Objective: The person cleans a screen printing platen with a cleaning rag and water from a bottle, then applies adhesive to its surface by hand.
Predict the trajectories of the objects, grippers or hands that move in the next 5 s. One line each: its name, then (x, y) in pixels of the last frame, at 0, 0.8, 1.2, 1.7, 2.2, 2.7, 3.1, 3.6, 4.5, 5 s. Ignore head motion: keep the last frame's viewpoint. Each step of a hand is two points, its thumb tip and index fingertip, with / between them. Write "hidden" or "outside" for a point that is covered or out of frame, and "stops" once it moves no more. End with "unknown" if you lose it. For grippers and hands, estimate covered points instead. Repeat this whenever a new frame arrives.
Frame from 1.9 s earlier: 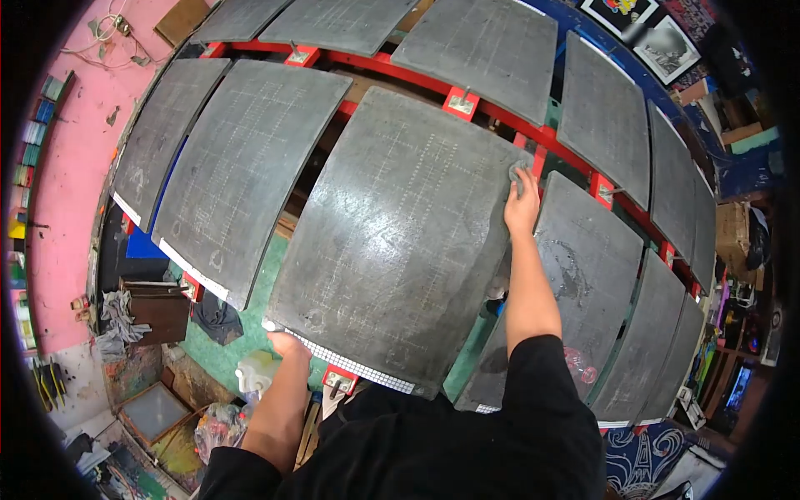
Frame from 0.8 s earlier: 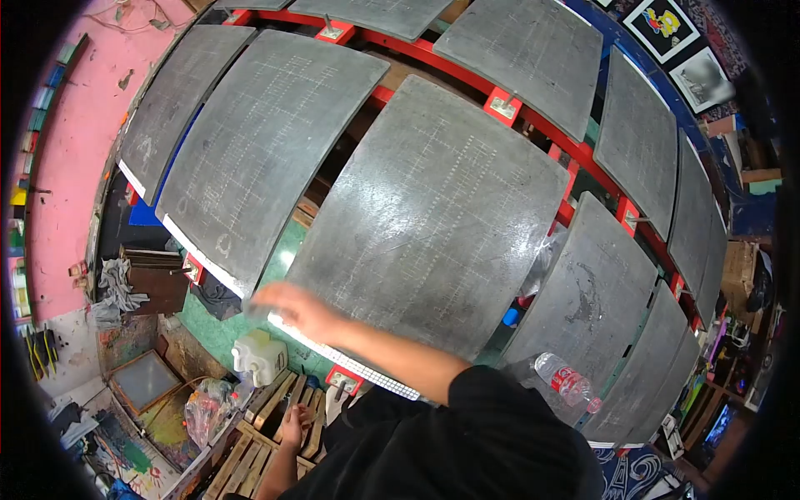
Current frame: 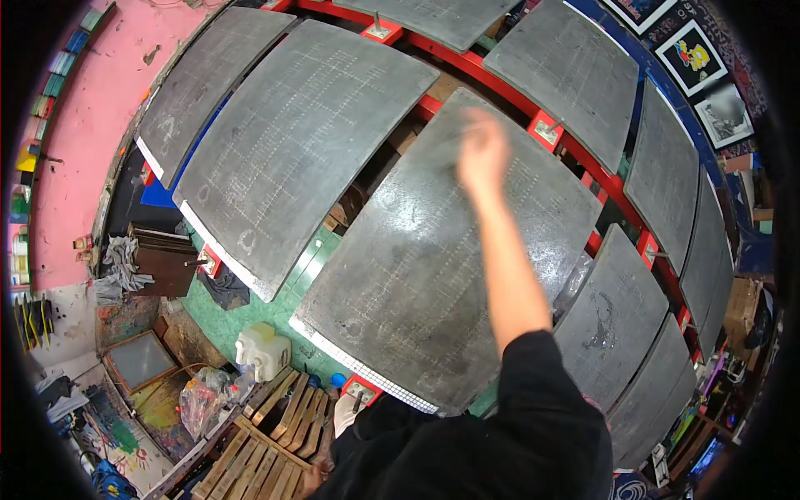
small grey cleaning rag: (465, 135) (592, 215) (350, 261) (338, 253) (545, 211) (326, 279) (321, 301) (452, 327) (335, 381) (494, 318)
left hand: (320, 455)/(323, 458) (332, 460)/(332, 463) (300, 385)/(315, 382) (311, 418)/(323, 420) (316, 446)/(329, 452) (327, 357)/(346, 353) (333, 364)/(350, 362) (329, 364)/(351, 358) (340, 365)/(350, 358) (336, 381)/(352, 375)
right hand: (467, 130)/(464, 115) (582, 210)/(592, 204) (341, 270)/(333, 252) (351, 252)/(326, 245) (539, 212)/(542, 200) (328, 290)/(327, 265) (337, 303)/(312, 295) (450, 343)/(442, 325) (351, 381)/(335, 376) (483, 332)/(493, 327)

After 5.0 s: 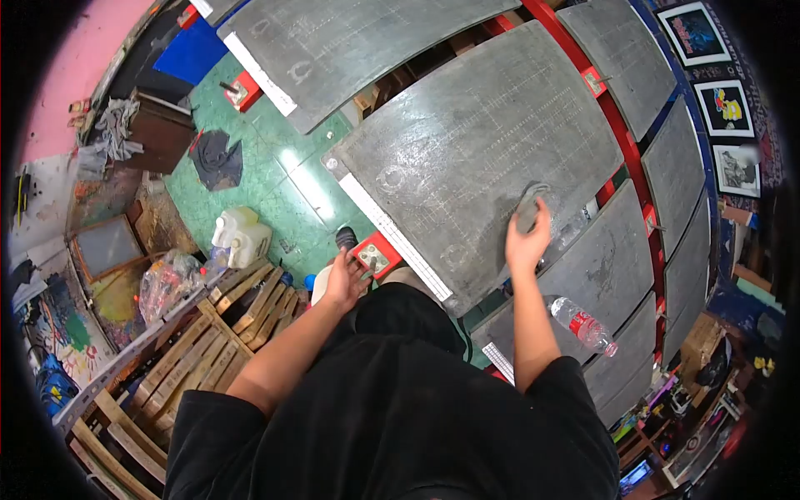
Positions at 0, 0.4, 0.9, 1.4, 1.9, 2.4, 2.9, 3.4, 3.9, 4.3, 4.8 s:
small grey cleaning rag: (531, 204) (396, 120) (441, 252) (427, 244) (441, 256) (463, 259) (445, 271) (527, 252) (549, 219) (500, 226) (424, 251)
left hand: (343, 248)/(358, 249) (351, 246)/(373, 242) (354, 242)/(376, 241) (354, 247)/(372, 255) (317, 229)/(321, 227) (271, 227)/(274, 224) (246, 261)/(248, 261) (282, 316)/(284, 314) (356, 335)/(355, 325) (331, 396)/(330, 392) (358, 342)/(359, 332)
right hand: (518, 216)/(528, 213) (407, 130)/(395, 96) (453, 257)/(430, 251) (438, 253)/(419, 244) (443, 266)/(427, 253) (458, 272)/(473, 245) (441, 283)/(449, 257) (522, 268)/(527, 244) (543, 231)/(548, 209) (498, 232)/(498, 208) (435, 253)/(414, 237)

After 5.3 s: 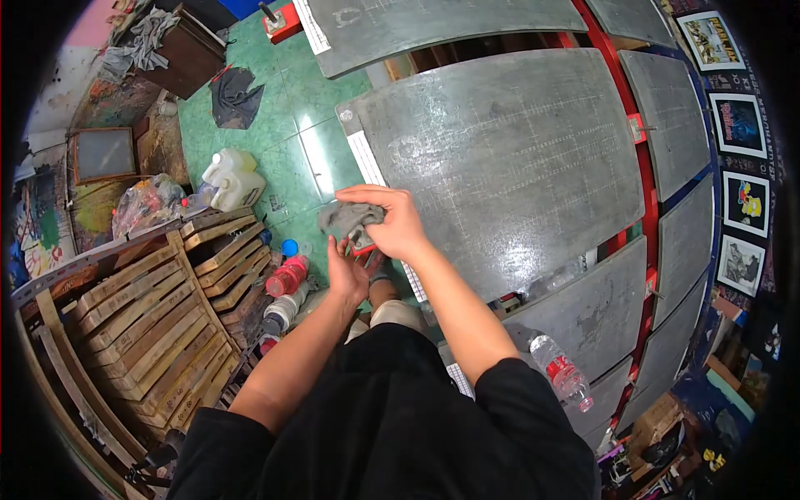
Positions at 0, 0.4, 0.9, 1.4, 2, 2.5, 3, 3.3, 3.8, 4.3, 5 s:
small grey cleaning rag: (346, 220) (445, 124) (594, 138) (355, 129) (285, 181) (608, 164) (293, 135) (621, 128) (391, 114) (547, 27) (481, 8)
left hand: (329, 235)/(351, 229) (334, 228)/(353, 224) (337, 234)/(351, 236) (332, 228)/(348, 229) (326, 217)/(332, 209) (320, 210)/(346, 211) (316, 206)/(337, 207) (320, 210)/(345, 211) (322, 213)/(348, 215) (306, 199)/(310, 197) (250, 268)/(252, 272)
right hand: (367, 220)/(341, 199) (451, 133)/(449, 103) (584, 140)/(594, 129) (371, 149)/(353, 120) (305, 184)/(280, 169) (605, 168)/(621, 154) (309, 142)/(292, 118) (616, 122)/(625, 121) (387, 150)/(377, 125) (535, 23)/(548, 15) (485, 11)/outside

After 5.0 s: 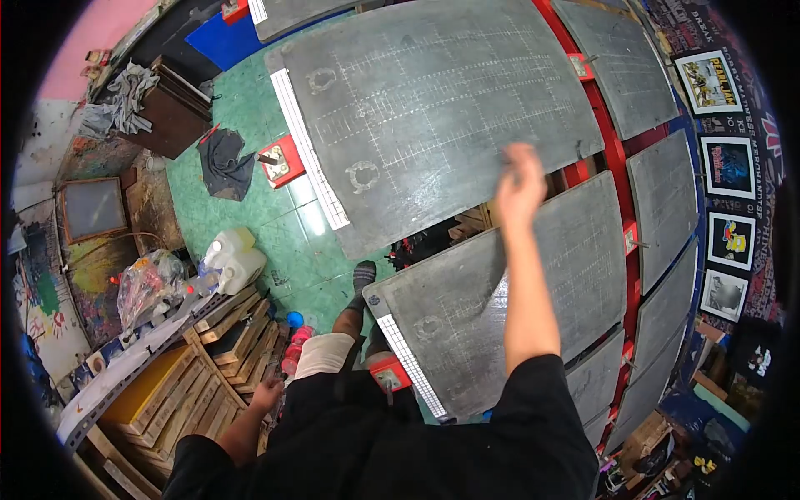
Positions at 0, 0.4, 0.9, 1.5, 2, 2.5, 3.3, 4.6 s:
small grey cleaning rag: (510, 166) (519, 167) (491, 288) (445, 409) (497, 437) (556, 394) (482, 390) (537, 365)
left hand: (283, 383)/(283, 382) (270, 392)/(273, 395) (266, 395)/(267, 395) (416, 396)/(423, 382) (284, 310)/(282, 309) (351, 343)/(343, 318) (365, 287)/(376, 289) (373, 286)/(380, 305)
right hand: (513, 169)/(509, 149) (511, 163)/(518, 144) (582, 156)/(586, 158) (427, 407)/(429, 399) (505, 443)/(513, 422) (550, 392)/(569, 387) (474, 400)/(496, 387) (517, 367)/(520, 353)

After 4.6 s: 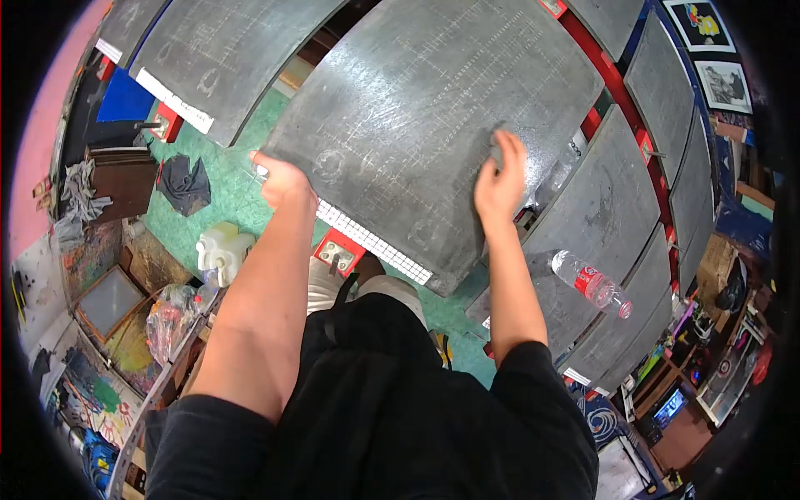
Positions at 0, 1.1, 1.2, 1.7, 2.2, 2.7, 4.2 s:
small grey cleaning rag: (498, 152) (528, 51) (428, 47) (277, 299) (214, 299) (220, 285) (296, 338)
left hand: (248, 154)/(289, 180) (302, 377)/(301, 372) (295, 367)/(294, 362) (283, 312)/(257, 286) (208, 308)/(197, 303) (209, 315)/(199, 315) (277, 329)/(285, 319)
right hand: (472, 167)/(460, 145) (529, 55)/(530, 41) (441, 55)/(424, 42) (280, 326)/(266, 285) (285, 328)/(277, 287) (437, 330)/(443, 313) (298, 375)/(284, 328)

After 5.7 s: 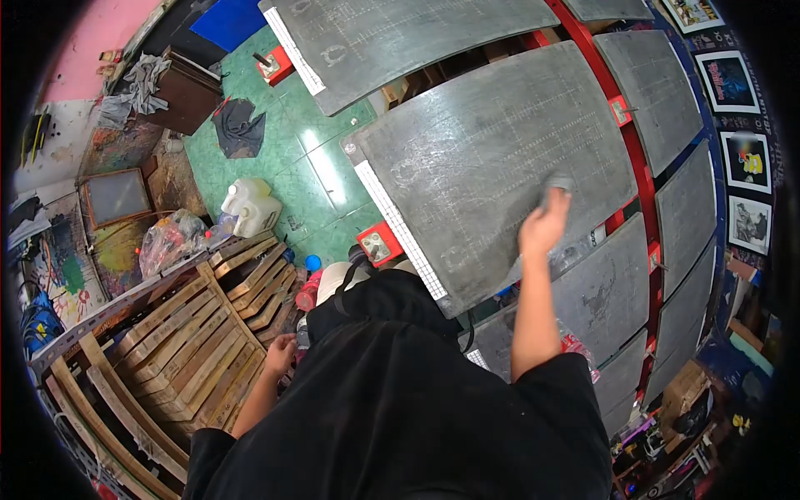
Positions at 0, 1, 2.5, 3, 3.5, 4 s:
small grey cleaning rag: (554, 190) (328, 187) (439, 123) (378, 183) (507, 146) (585, 131)
left hand: (293, 341)/(293, 337) (301, 364)/(302, 359) (330, 257)/(333, 249) (352, 217)/(362, 225) (341, 218)/(365, 222) (337, 225)/(364, 221)
right hand: (544, 209)/(556, 185) (337, 190)/(316, 175) (447, 131)/(433, 104) (401, 182)/(378, 175) (447, 104)/(440, 100) (586, 135)/(589, 121)

